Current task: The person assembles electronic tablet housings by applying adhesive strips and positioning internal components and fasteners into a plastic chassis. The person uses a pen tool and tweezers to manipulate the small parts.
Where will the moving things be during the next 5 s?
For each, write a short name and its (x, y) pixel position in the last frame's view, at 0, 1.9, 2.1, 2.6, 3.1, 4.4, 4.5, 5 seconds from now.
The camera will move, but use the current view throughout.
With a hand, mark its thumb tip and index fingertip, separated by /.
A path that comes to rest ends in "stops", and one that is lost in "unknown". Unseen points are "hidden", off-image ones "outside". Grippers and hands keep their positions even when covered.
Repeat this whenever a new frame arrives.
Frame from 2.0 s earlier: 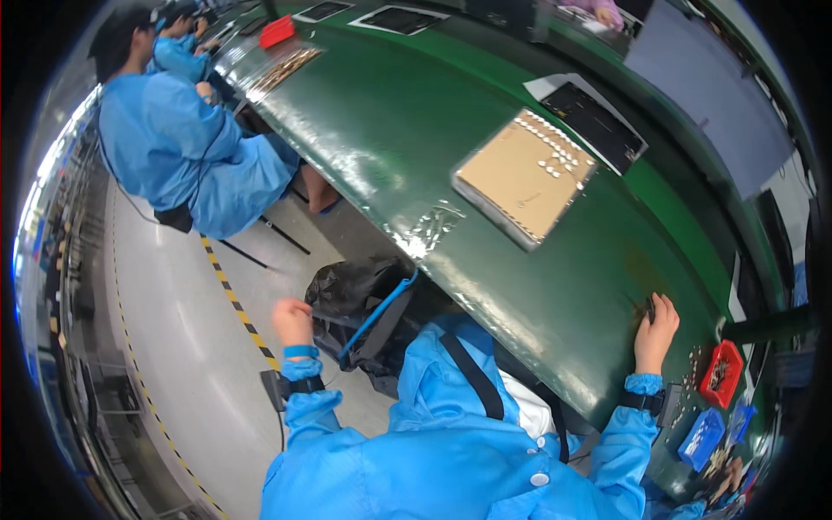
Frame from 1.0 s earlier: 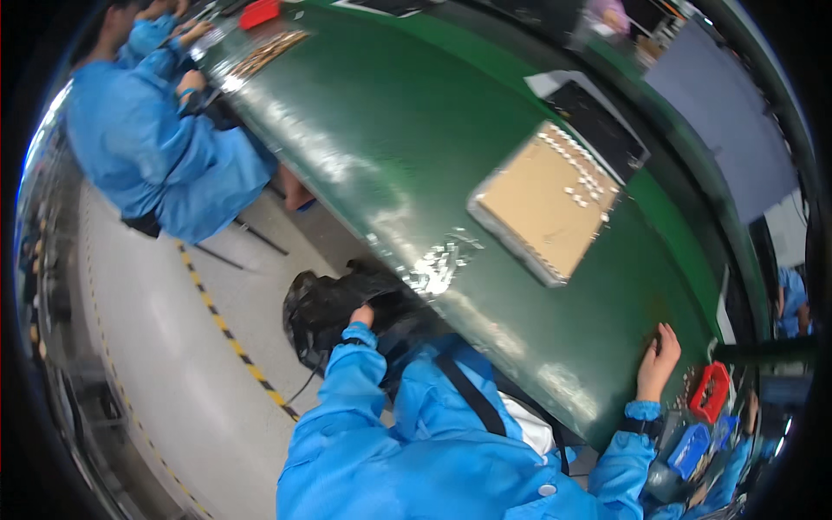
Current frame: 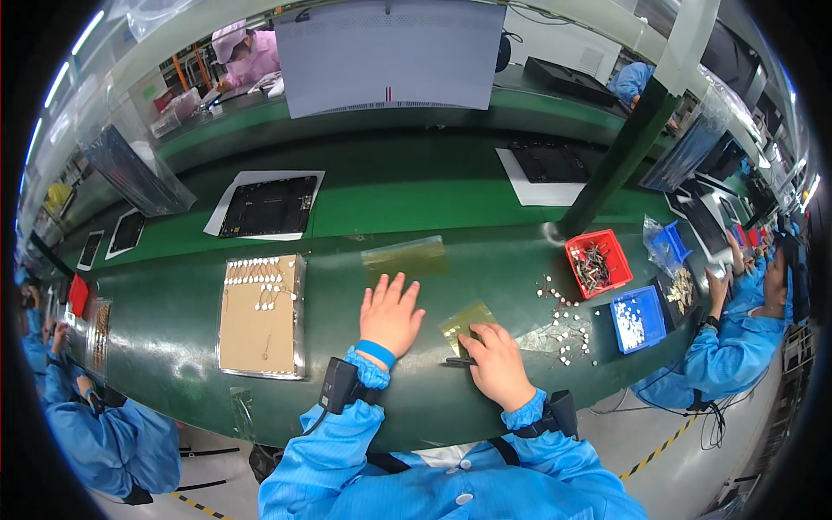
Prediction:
black tweezers: (460, 361) (435, 323) (434, 324) (430, 326) (432, 329) (570, 401) (569, 399) (604, 406)
small yellow adhesive strip sheet: (468, 325) (457, 297) stops
long yellow adhesive sheet: (404, 257) outside outside outside outside hidden hidden hidden
black tablet housing with white foam sheet: (554, 164) (554, 164) (554, 164) (554, 164) (554, 164) (489, 172) (485, 174) (469, 181)
left hand: (415, 312)/(413, 285) outside outside outside outside (446, 198)/(451, 196) (438, 201)/(445, 200) (411, 201)/(403, 199)
right hand: (476, 358)/(466, 338) (444, 330)/(442, 307) (442, 332)/(443, 307) (442, 333)/(441, 309) (443, 332)/(442, 309) (558, 392)/(550, 386) (557, 389)/(550, 385) (596, 393)/(592, 388)

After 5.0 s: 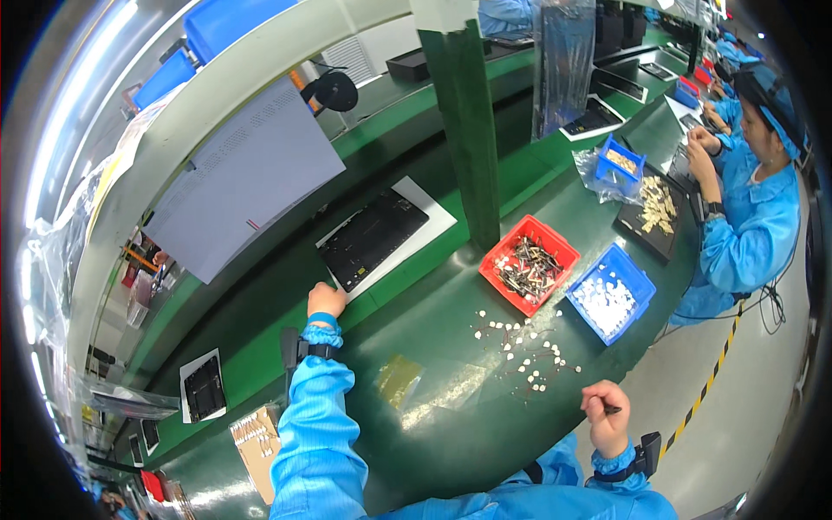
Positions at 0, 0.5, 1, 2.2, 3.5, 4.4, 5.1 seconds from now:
black tweezers: (606, 408) (577, 380) (572, 371) (570, 362) (494, 498) (495, 473) (526, 252)
black tablet housing with white foam sheet: (374, 239) (356, 240) (302, 243) (442, 485) (425, 482) (426, 480) (423, 469)
left hand: (336, 291)/(330, 292) (315, 287)/(315, 291) (238, 257)/(244, 264) (543, 406)/(545, 373) (415, 437)/(411, 432) (423, 440)/(416, 439) (412, 440)/(406, 440)
right hand: (591, 398)/(584, 395) (576, 380)/(576, 368) (573, 376)/(578, 368) (572, 367)/(575, 361) (491, 504)/(486, 497) (484, 485)/(490, 468) (535, 273)/(537, 260)

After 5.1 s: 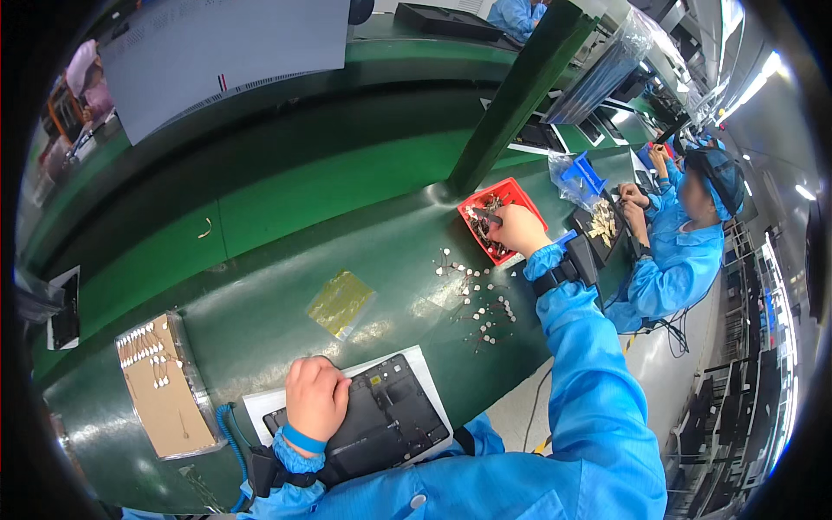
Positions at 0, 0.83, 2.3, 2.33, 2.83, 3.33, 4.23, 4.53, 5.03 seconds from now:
black tweezers: (487, 216) (536, 193) (429, 315) (433, 315) (402, 334) stops
small yellow adhesive strip sheet: (341, 304) (341, 304) (341, 304) (341, 304) (342, 324) stops
left hand: (344, 384)/(339, 383) (345, 383)/(339, 381) (365, 364)/(353, 335) (365, 363)/(353, 333) (367, 390)/(356, 357) (366, 395)/(355, 366) stops
right hand: (491, 237)/(495, 227) (521, 211)/(523, 207) (406, 342)/(418, 338) (408, 339)/(417, 337) (378, 343)/(382, 327) (371, 344)/(378, 333) stops

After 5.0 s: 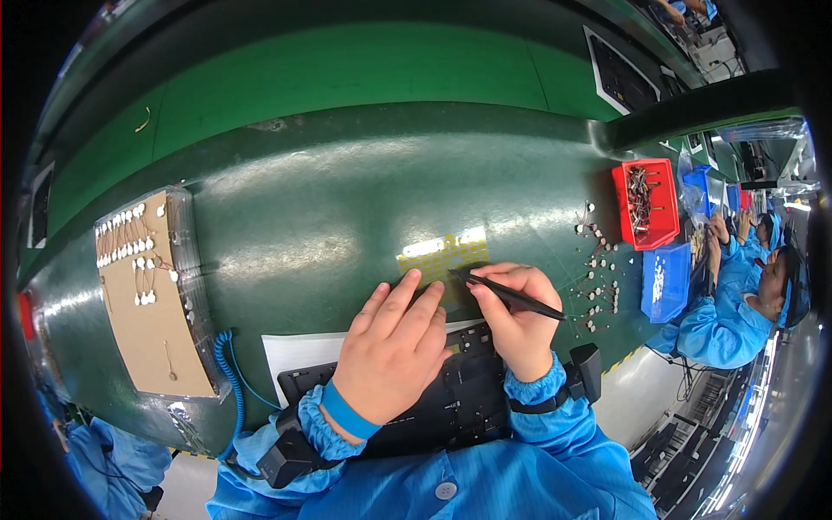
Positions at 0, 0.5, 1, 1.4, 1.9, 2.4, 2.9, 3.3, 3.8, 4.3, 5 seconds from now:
black tweezers: (512, 295) (540, 340) (496, 355) (494, 359) (493, 361) (493, 362) (483, 361) (555, 389) (616, 373) (592, 341) (522, 319)
small yellow adhesive strip sheet: (446, 265) (447, 266) (448, 269) (448, 269) (448, 269) (448, 269) (448, 269) (448, 269) (448, 269) (448, 269) (459, 318)
black tablet housing with white foam sheet: (400, 391) (400, 391) (393, 399) (390, 400) (389, 401) (389, 402) (388, 402) (402, 413) (386, 53) (278, 45) (278, 45)
right hand: (474, 290)/(491, 286) (510, 336)/(526, 332) (455, 352)/(474, 351) (457, 353)/(476, 353) (453, 353)/(474, 355) (451, 354)/(474, 356) (443, 354)/(464, 355) (524, 382)/(547, 377) (611, 374)/(617, 360) (574, 337)/(591, 324) (487, 315)/(510, 304)

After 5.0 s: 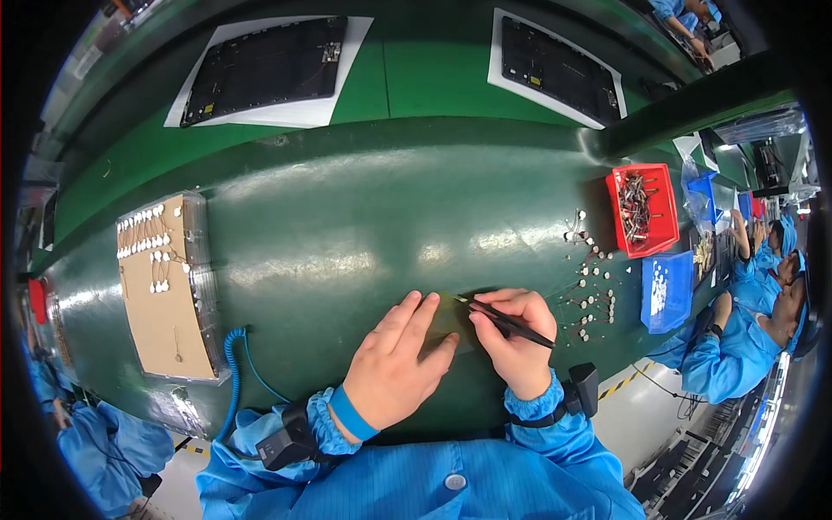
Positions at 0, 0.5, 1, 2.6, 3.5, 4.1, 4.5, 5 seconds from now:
black tweezers: (508, 324) (509, 328) (509, 327) (535, 338) (642, 375) (566, 362) (475, 340) (478, 341)
small yellow adhesive strip sheet: (446, 321) (447, 324) (446, 325) (439, 284) stops
black tablet housing with white foam sheet: (558, 69) (558, 69) (558, 69) (494, 54) outside (406, 408) (373, 402) (364, 389)
left hand: (436, 368)/(452, 341) (433, 371)/(451, 346) (432, 371)/(449, 346) (384, 27)/(388, 39) (359, 468)/(352, 400) (386, 335)/(393, 319) (372, 333)/(383, 326) (371, 342)/(388, 332)
right hand: (473, 319)/(495, 308) (478, 321)/(499, 314) (474, 318)/(498, 311) (505, 331)/(528, 328) (635, 363)/(646, 363) (546, 350)/(566, 350) (438, 340)/(455, 335) (444, 337)/(461, 335)

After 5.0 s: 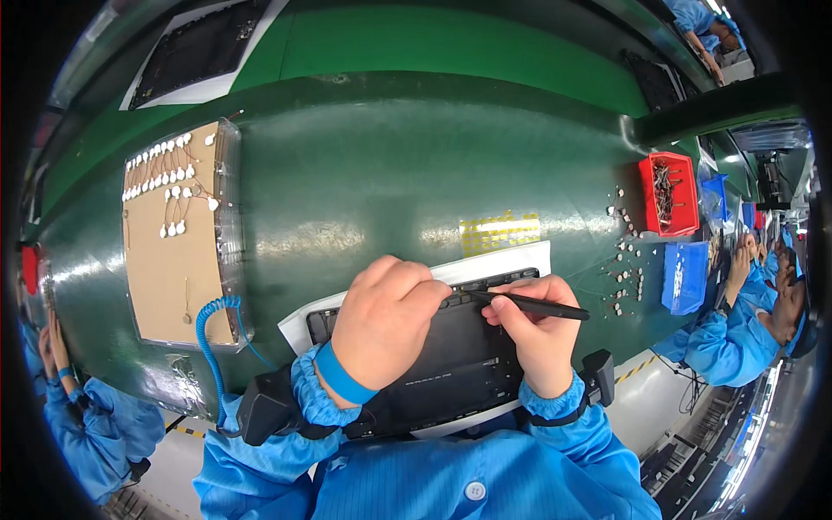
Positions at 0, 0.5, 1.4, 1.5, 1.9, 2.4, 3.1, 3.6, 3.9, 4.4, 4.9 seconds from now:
black tweezers: (533, 304) (534, 305) (537, 309) (529, 310) (527, 311) (645, 339) (531, 389) (601, 298) (630, 249) (658, 184) (659, 169)
black tablet housing with white foam sheet: (426, 351) (425, 349) (426, 348) (423, 350) (430, 352) (432, 352) (435, 351) (429, 342) (437, 349) (454, 360) (454, 359)
right hand: (498, 300)/(515, 298) (498, 301)/(516, 299) (495, 301)/(515, 297) (488, 306)/(508, 302) (490, 302)/(507, 297) (636, 322)/(635, 319) (531, 393)/(526, 379) (493, 389)/(498, 379) (485, 393)/(495, 383) (653, 194)/(656, 184) (648, 187)/(655, 183)

